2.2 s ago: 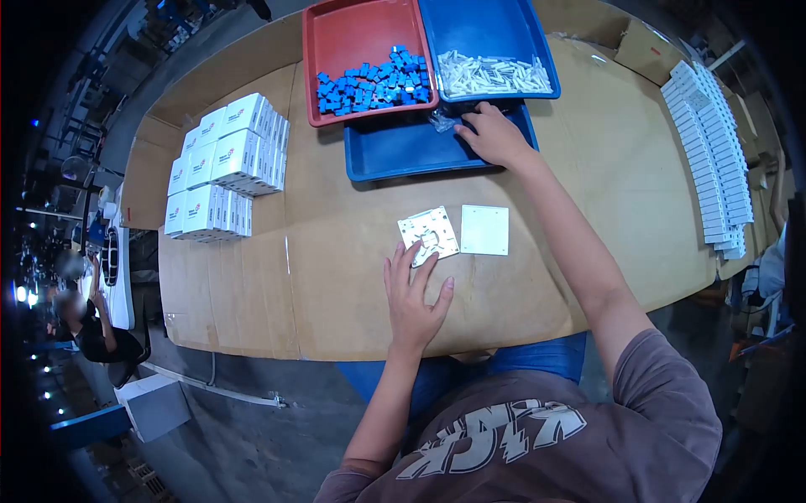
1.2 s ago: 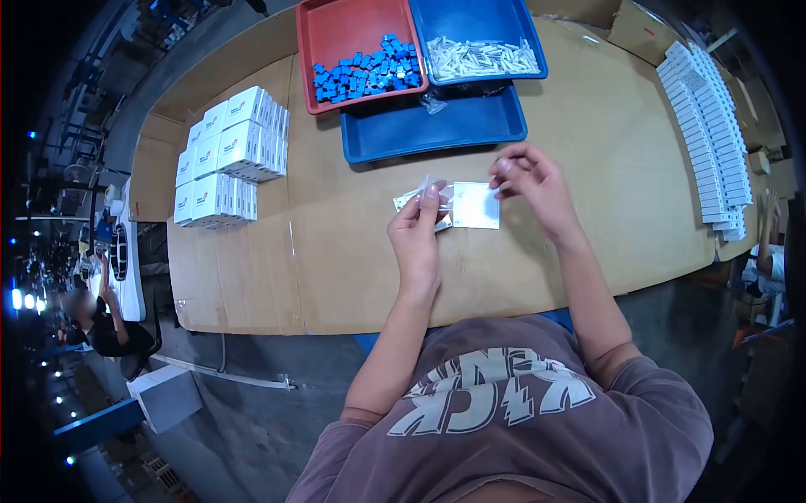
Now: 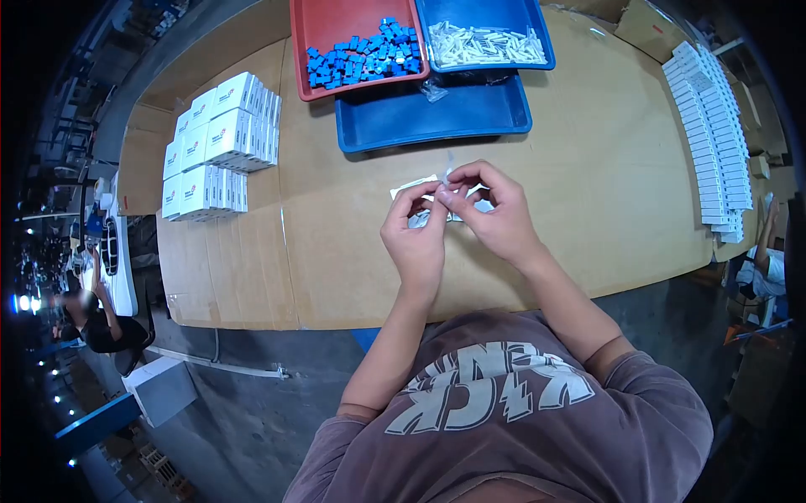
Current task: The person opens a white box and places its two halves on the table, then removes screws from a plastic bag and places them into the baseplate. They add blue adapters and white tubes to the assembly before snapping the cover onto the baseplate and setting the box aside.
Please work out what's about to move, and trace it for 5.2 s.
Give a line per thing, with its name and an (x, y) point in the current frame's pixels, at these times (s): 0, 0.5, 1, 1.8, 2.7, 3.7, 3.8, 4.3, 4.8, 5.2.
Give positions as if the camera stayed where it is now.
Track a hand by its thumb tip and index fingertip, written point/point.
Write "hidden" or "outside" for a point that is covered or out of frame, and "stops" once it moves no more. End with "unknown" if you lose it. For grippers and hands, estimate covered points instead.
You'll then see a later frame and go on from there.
small clear plastic bag: (448, 176) (433, 168) (437, 179) (445, 191) (416, 199) (438, 219) (437, 206) (442, 201) (448, 204) (448, 210)
small metal screw: hidden hidden hidden hidden hidden (514, 35) (528, 31) (447, 176) hidden hidden
left hand: (441, 191)/(437, 185) (434, 186)/(429, 182) (421, 174)/(431, 176) (463, 206)/(457, 163) (413, 191)/(431, 188) (415, 194)/(451, 193) (411, 185)/(449, 179) (418, 178)/(453, 178) (430, 178)/(458, 181) (423, 182)/(465, 189)
right hand: (447, 195)/(453, 182) (453, 183)/(454, 175) (460, 189)/(450, 175) (457, 183)/(452, 175) (498, 88)/(493, 86) (512, 37)/(514, 36) (508, 31)/(506, 28) (458, 168)/(456, 165) (450, 176)/(442, 191) (463, 135)/(455, 149)

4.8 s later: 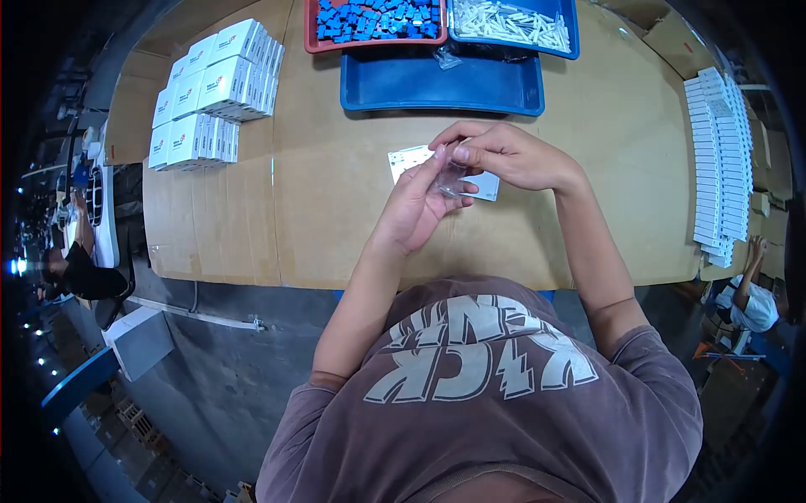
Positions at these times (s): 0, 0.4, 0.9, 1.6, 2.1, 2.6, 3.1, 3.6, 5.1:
white plastic tube: hidden hidden (538, 24) (514, 66) (468, 161) (452, 201) (450, 198) (444, 200) (440, 195)
left hand: (435, 149)/(462, 155) (426, 151)/(467, 164) (429, 172)/(463, 175) (419, 163)/(454, 166) (443, 163)/(472, 168) (444, 171)/(467, 176) (444, 171)/(468, 174) (436, 171)/(469, 177) (428, 168)/(456, 171)
right hand: (457, 151)/(445, 164) (477, 111)/(464, 123) (536, 29)/(538, 23) (524, 70)/(513, 64) (476, 166)/(472, 157) (465, 177)/(457, 186) (464, 182)/(453, 187) (527, 50)/(522, 49) (463, 168)/(461, 161)

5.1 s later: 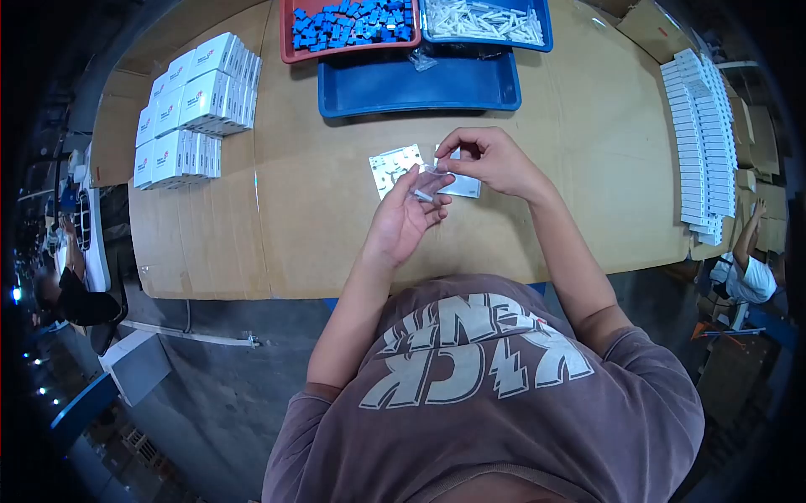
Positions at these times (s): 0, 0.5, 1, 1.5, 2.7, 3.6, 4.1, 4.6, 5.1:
white plastic tube: hidden hidden hidden hidden outside (431, 164) hidden hidden hidden
right hand: (443, 166)/(442, 160) (440, 177)/(429, 177) (430, 169)/(422, 178) (427, 174)/(421, 184) (504, 4)/outside (437, 169)/(434, 162) (426, 174)/(433, 189) (431, 169)/(426, 181) (455, 27)/(454, 25)

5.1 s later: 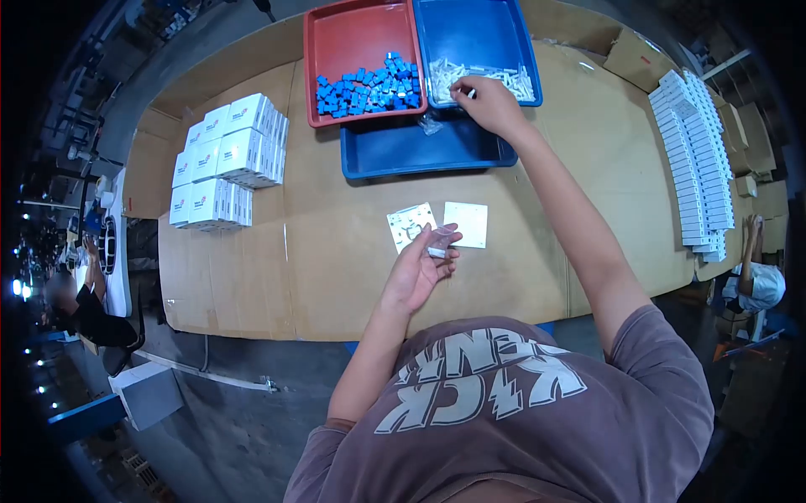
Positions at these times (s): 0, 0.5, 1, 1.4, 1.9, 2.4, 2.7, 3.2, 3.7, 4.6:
small clear plastic bag: (440, 243) (424, 243) (432, 230) (443, 231) (433, 241) (436, 231) (437, 220) (433, 223) stops
metal screw: hidden hidden (467, 112) (447, 213) hidden hidden hidden hidden hidden hidden
left hand: (424, 226)/(451, 228) (406, 230)/(435, 227) (409, 218)/(439, 214) (422, 219)/(450, 217) (417, 229)/(440, 228) (424, 228)/(444, 229) (430, 225)/(433, 219) (420, 220)/(420, 213) stops
right hand: (454, 95)/(454, 91) (438, 79)/(439, 72) (485, 105)/(482, 103) (458, 207)/(456, 202) (443, 234)/(440, 233) (447, 224)/(446, 221) (441, 214)/(437, 186) (441, 212)/(435, 207) (436, 210)/(431, 206) (432, 208)/(428, 205)

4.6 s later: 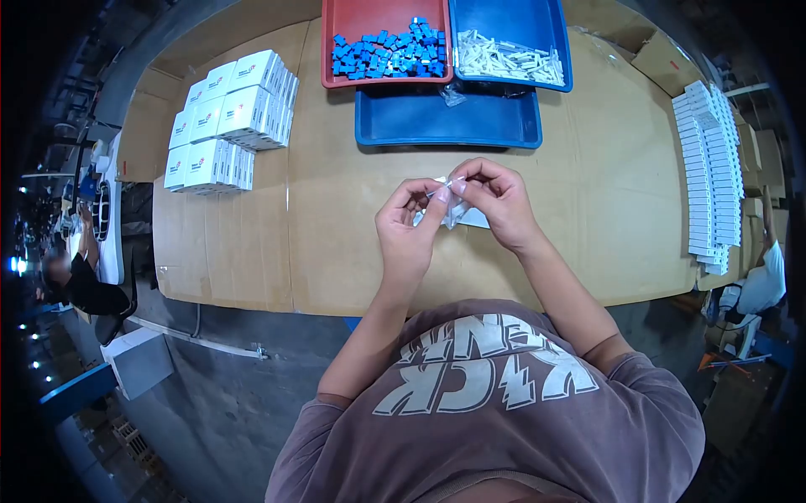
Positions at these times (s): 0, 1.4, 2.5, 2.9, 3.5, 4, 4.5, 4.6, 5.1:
small clear plastic bag: (450, 201) (440, 207) (440, 196) (438, 201) (432, 203) stops
left hand: (443, 193)/(441, 185) (425, 199)/(441, 206) (433, 197)/(428, 182) (428, 201)/(428, 189) (423, 212)/(421, 198) (417, 212)/(414, 206) (425, 229)/(419, 212) stops
right hand: (457, 186)/(452, 182) (455, 206)/(448, 201) (452, 201)/(444, 172) (449, 201)/(439, 182) (449, 198)/(438, 184) (444, 212)/(443, 205) (445, 205)/(446, 199) (445, 205)/(446, 199) (445, 195)/(444, 190)

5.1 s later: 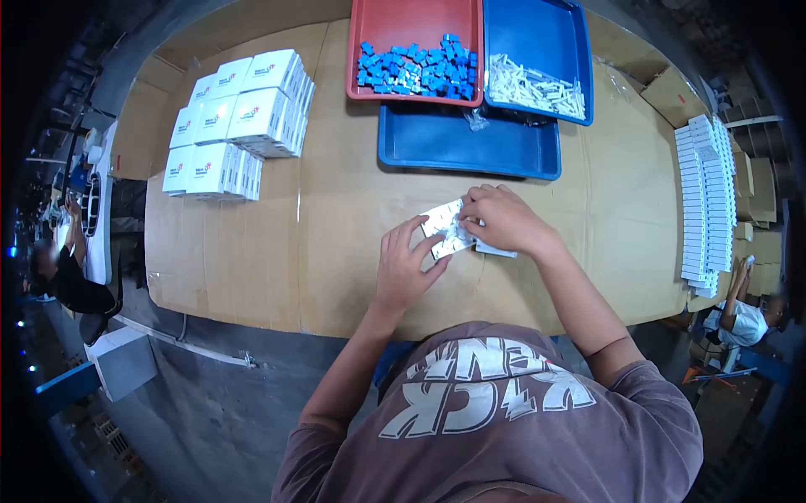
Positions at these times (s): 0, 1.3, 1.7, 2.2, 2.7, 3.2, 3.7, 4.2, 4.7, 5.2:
small clear plastic bag: (452, 229) (452, 233) (452, 246) (443, 247) (443, 247) (443, 247) (443, 247) (450, 250) (446, 259) (494, 260)
white square baseplate: (448, 229) (454, 230) (453, 243) (449, 241) (444, 242) (442, 242) (440, 238) (447, 243) (444, 256) (490, 257)
white square cover: (497, 235) (497, 235) (497, 235) (497, 235) (497, 235) (497, 235) (491, 237) (512, 257) (515, 246) (527, 222)
blue adapter: hidden (491, 89) (497, 215) (445, 222) (432, 229) (429, 230) (430, 215) (434, 220) (466, 261) (510, 264)
left hand: (446, 258)/(440, 237) (449, 257)/(430, 214) (447, 269)/(424, 226) (449, 265)/(418, 219) (448, 265)/(418, 220) (447, 266)/(418, 219) (441, 266)/(412, 222) (451, 268)/(424, 223) (405, 237)/(442, 217) (447, 228)/(497, 224)
right hand: (470, 224)/(468, 218) (499, 104)/(507, 95) (509, 216)/(499, 204) (450, 233)/(443, 210) (440, 237)/(431, 220) (437, 237)/(430, 224) (482, 254)/(472, 217) (522, 249)/(522, 234) (506, 266)/(509, 224) (544, 204)/(494, 183)

